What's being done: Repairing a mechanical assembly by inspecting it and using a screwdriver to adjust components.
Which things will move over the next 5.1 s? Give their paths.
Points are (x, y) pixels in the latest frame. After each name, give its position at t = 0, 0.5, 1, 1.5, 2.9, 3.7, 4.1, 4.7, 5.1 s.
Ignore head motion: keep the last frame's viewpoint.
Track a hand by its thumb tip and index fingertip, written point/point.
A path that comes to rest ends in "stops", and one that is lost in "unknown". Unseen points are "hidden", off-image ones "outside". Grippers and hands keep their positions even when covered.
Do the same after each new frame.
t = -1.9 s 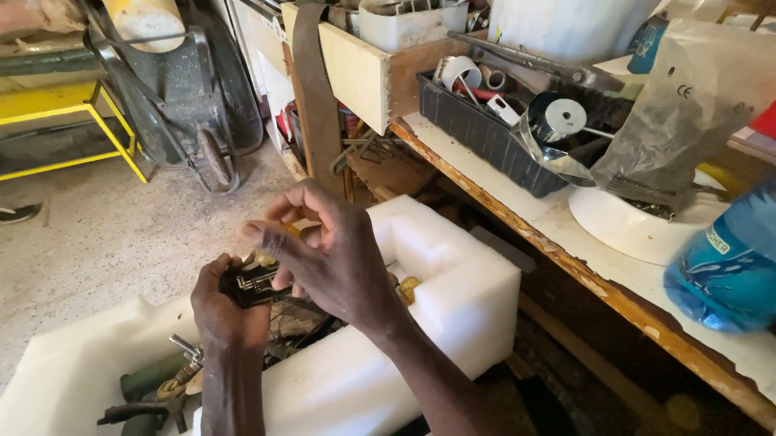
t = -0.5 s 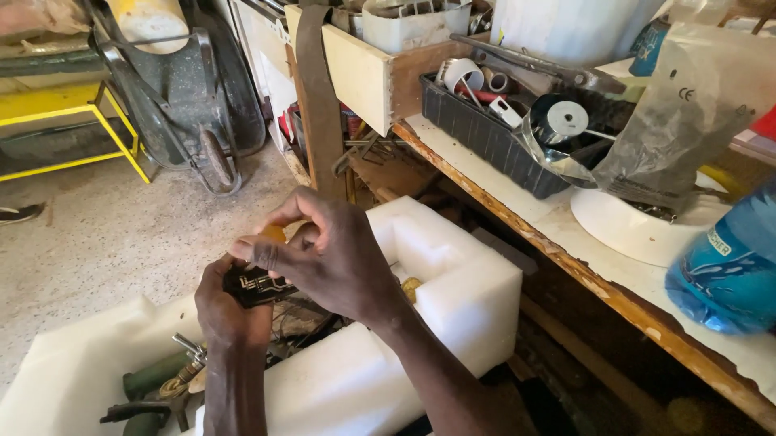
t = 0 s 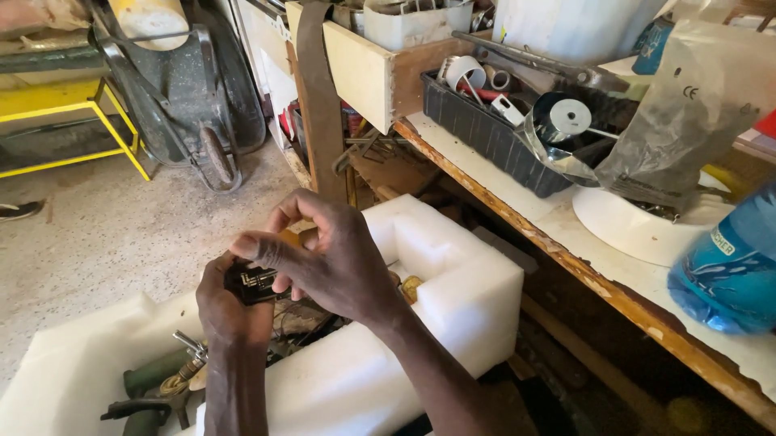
yellow-handled screwdriver: (280, 242) (262, 244) (279, 242) (275, 233) (279, 234) (276, 253) (263, 241) (284, 254) (262, 250)
right hand: (246, 251)/(272, 244) (245, 258)/(272, 240) (246, 258)/(266, 242) (255, 254)/(249, 223) (254, 246)/(248, 250) (259, 239)/(259, 262) (257, 256)/(237, 242) (233, 258)/(272, 262) (260, 228)/(242, 244)

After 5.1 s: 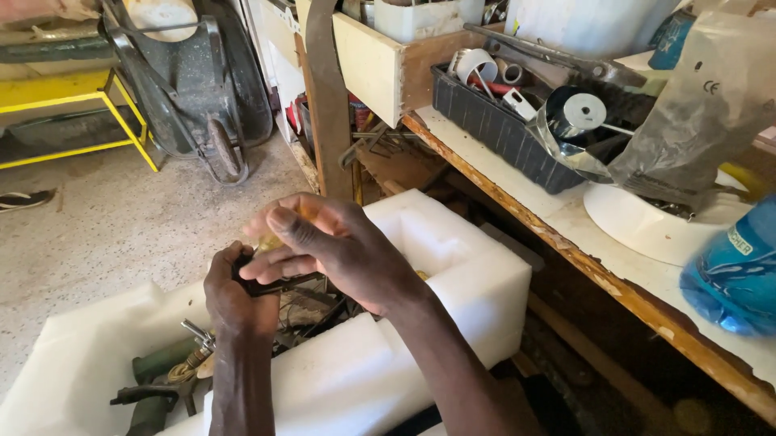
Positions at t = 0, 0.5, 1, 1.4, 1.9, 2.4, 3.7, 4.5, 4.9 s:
yellow-handled screwdriver: (272, 240) (290, 231) (277, 232) (287, 230) (285, 234) (286, 224) (293, 233) (279, 224) (288, 230)
right hand: (270, 217)/(252, 234) (263, 246)/(291, 224) (279, 210)/(258, 219) (256, 233)/(296, 231) (279, 223)/(268, 221) (274, 233)/(274, 228) (265, 238)/(292, 227) (261, 235)/(282, 223) (261, 237)/(255, 241)

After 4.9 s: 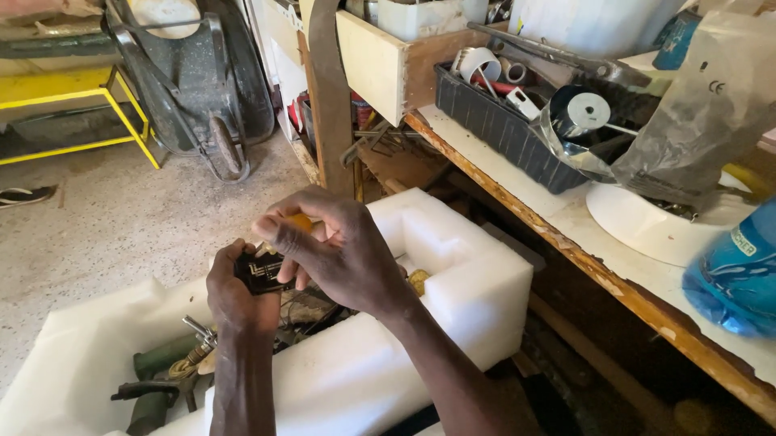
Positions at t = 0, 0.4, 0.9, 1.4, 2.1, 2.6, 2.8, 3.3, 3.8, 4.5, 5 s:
yellow-handled screwdriver: (291, 226) (281, 225) (294, 235) (283, 227) (293, 234) (288, 221) (297, 227) (277, 230) (296, 225) (303, 238) (280, 235)
right hand: (264, 233)/(258, 238) (288, 209)/(268, 209) (271, 222)/(269, 220) (294, 210)/(263, 209) (284, 217)/(267, 230) (283, 216)/(286, 211) (267, 224)/(292, 214) (283, 203)/(252, 217) (272, 241)/(295, 222) (276, 210)/(288, 246) (281, 215)/(275, 220)

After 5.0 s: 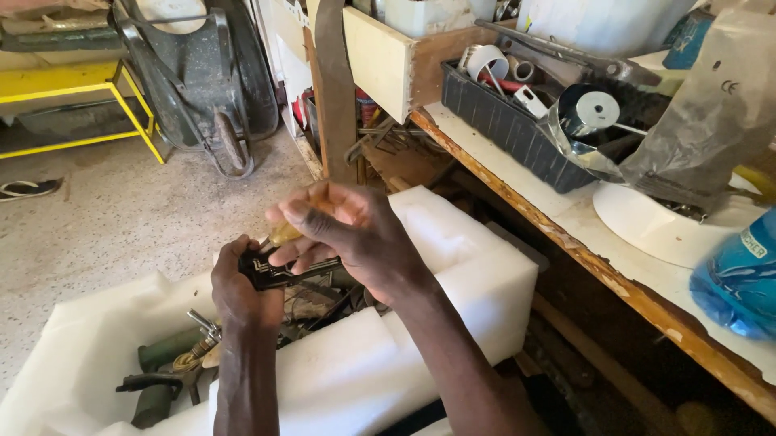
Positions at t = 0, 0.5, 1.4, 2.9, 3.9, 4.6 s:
yellow-handled screwdriver: (286, 231) (297, 236) (292, 220) (304, 233) (301, 219) (295, 218)
right hand: (287, 211)/(281, 215) (282, 208)/(299, 197) (290, 202)/(308, 197) (284, 222)/(306, 225) (318, 183)/(305, 204) (296, 212)/(298, 202)

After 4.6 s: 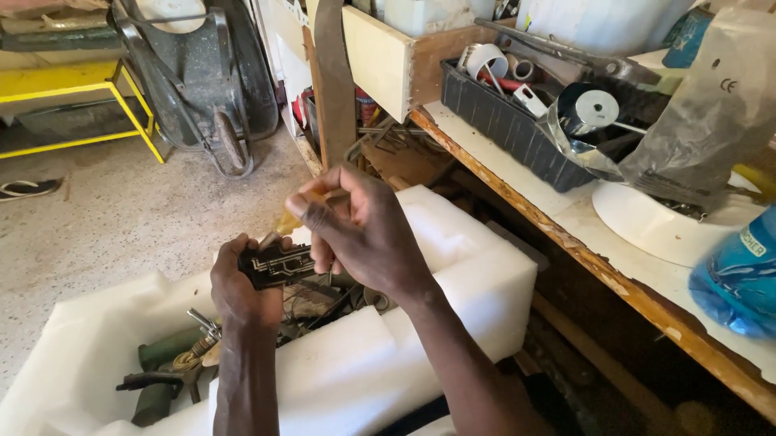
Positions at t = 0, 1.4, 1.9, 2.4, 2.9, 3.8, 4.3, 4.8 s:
black mechanical assembly with metal contacts: (285, 264) (289, 263) (286, 265) (290, 263) (294, 261) (282, 253) (288, 248) (291, 248)
yellow-handled screwdriver: (295, 216) (297, 226) (290, 226) (302, 220) (312, 219) (321, 250) (319, 261) (320, 265)
left hand: (246, 239)/(253, 245) (244, 241)/(252, 248) (241, 241)/(249, 246) (244, 239)/(253, 244) (248, 235)/(258, 244) (228, 232)/(256, 237) stops
right hand: (295, 210)/(298, 200) (291, 225)/(310, 209) (295, 226)/(279, 211) (289, 227)/(295, 205) (307, 220)/(305, 202) (317, 261)/(314, 238) (327, 270)/(318, 250) (329, 277)/(321, 259)

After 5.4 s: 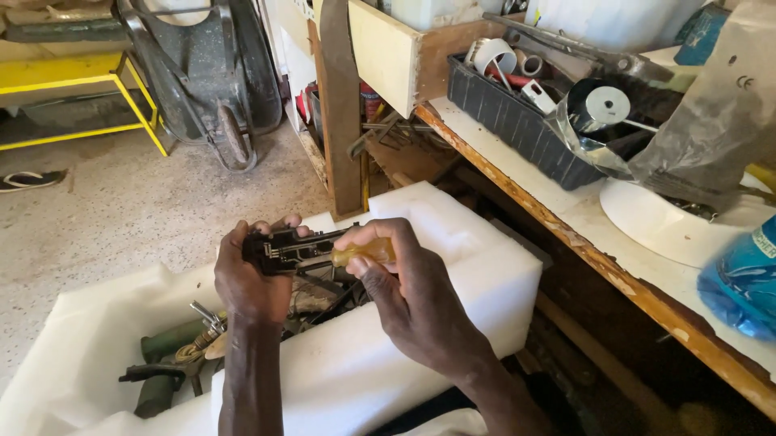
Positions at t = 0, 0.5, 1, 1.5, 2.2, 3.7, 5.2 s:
yellow-handled screwdriver: (346, 256) (353, 244) (341, 253) (334, 261) (321, 270) (313, 276) (318, 283)
right hand: (357, 264)/(351, 247) (378, 250)/(375, 233) (360, 275)/(350, 251) (349, 287)/(341, 271) (342, 300)/(330, 286) (337, 306)/(325, 292) (333, 301)/(322, 287)

